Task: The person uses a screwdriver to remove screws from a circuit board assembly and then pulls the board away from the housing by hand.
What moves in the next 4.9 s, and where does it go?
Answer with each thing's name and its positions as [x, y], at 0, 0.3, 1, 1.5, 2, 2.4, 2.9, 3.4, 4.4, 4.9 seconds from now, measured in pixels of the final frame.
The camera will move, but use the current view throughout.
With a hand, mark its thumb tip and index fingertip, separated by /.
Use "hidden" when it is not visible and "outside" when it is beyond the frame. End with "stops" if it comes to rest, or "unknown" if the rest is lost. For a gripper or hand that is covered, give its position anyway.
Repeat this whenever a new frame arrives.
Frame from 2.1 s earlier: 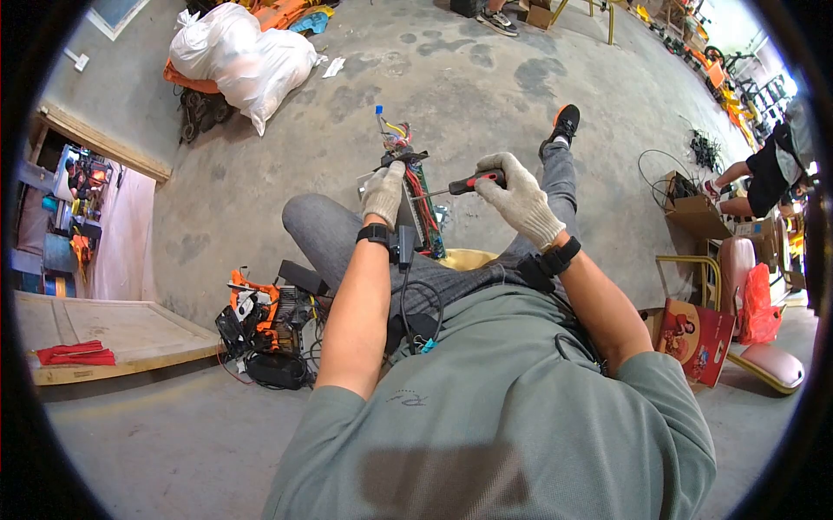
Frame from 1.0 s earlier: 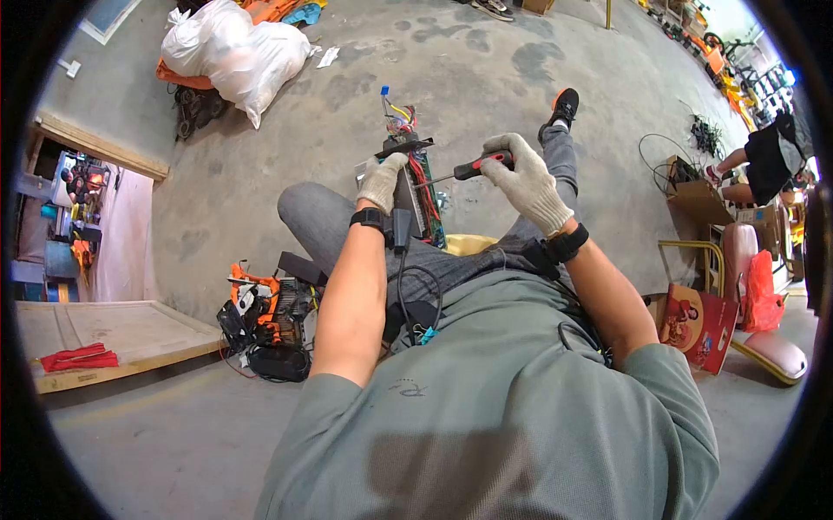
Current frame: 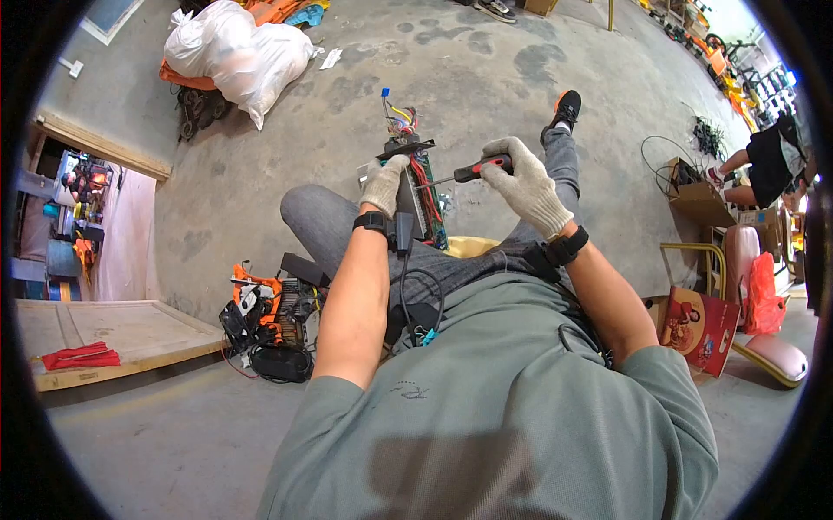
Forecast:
right hand: [485, 170]/[490, 154] [484, 169]/[489, 153] [482, 166]/[485, 149] [468, 151]/[468, 137] [473, 154]/[466, 136] [488, 154]/[478, 136] [480, 158]/[478, 140] stops

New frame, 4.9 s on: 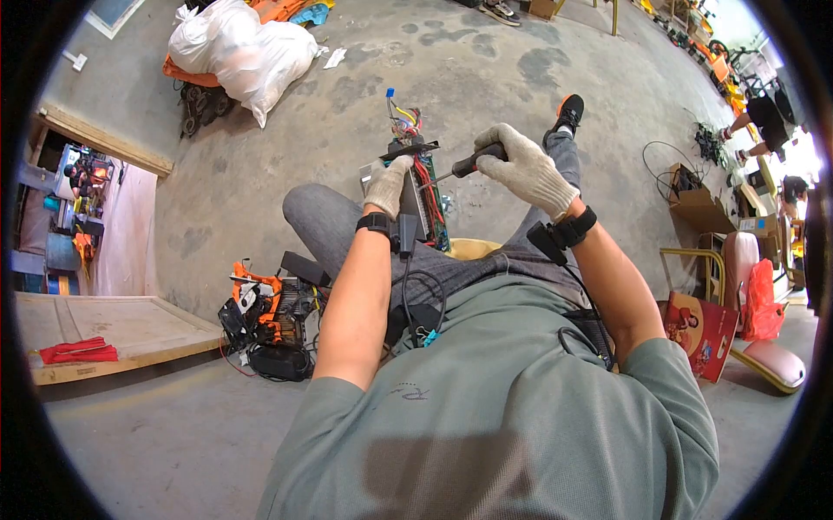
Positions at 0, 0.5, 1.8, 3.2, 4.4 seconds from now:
red and black screwdriver: [462, 168] [462, 169] [460, 169] [464, 166] [495, 182]

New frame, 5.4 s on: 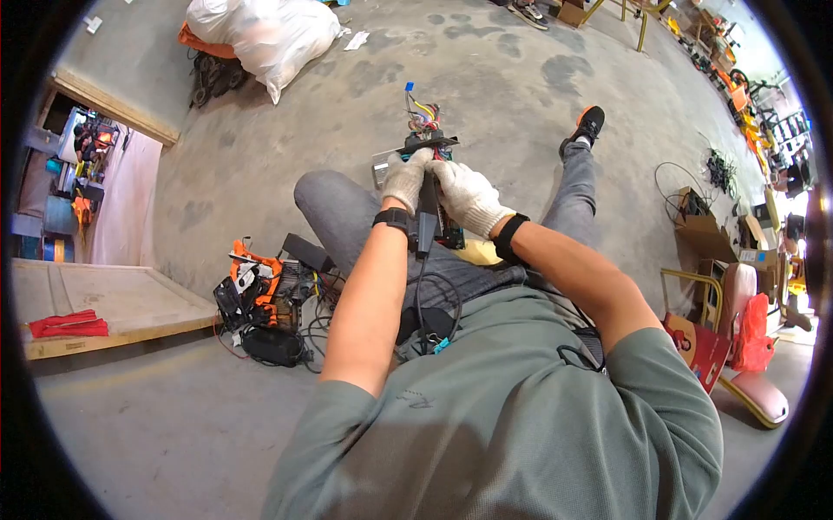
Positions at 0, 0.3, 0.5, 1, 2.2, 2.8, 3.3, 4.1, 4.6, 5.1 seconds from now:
red and black screwdriver: [503, 201] [499, 203] [501, 204] [491, 206] [527, 168] [531, 189] [527, 200] [541, 186] [539, 188] [527, 191]
left hand: [425, 149]/[409, 157] [426, 149]/[412, 157] [425, 149]/[424, 152] [419, 147]/[428, 152] [420, 152]/[412, 152] [422, 151]/[414, 153] [419, 155]/[410, 152] [413, 156]/[413, 153] stops
right hand: [439, 192]/[430, 167] [439, 187]/[430, 167] [436, 187]/[433, 175] [430, 182]/[428, 171] [521, 169]/[525, 165] [525, 169]/[532, 162] [528, 176]/[543, 171] [566, 176]/[559, 181] [566, 181]/[558, 177] [554, 196]/[550, 182]

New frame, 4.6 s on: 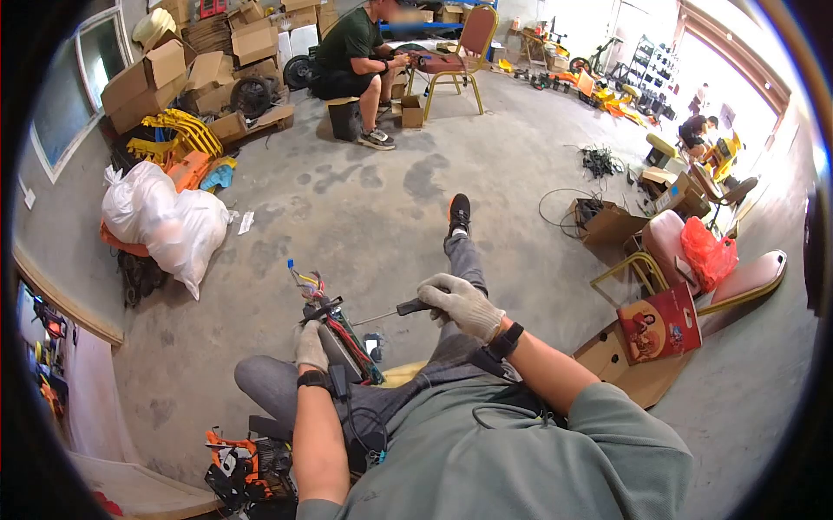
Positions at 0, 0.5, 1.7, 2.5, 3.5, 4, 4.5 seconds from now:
red and black screwdriver: [406, 308] [395, 317] [379, 322] stops
right hand: [422, 292]/[420, 290] [413, 311]/[411, 299] [393, 317]/[396, 308] stops

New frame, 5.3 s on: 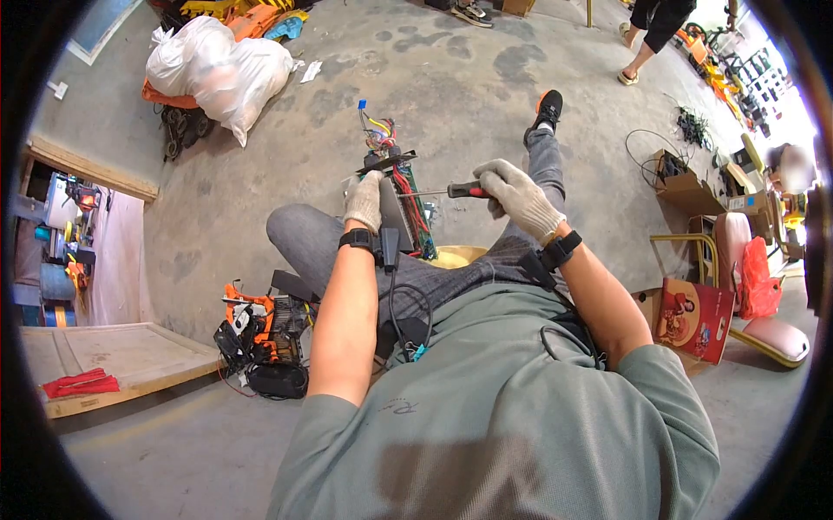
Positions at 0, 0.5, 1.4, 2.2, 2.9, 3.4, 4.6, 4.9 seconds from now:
right hand: [479, 188]/[477, 181] [481, 187]/[481, 175] [483, 174]/[482, 165] [484, 177]/[480, 171] [483, 182]/[482, 176] [484, 177]/[482, 164] [484, 177]/[482, 167] [483, 181]/[482, 173]

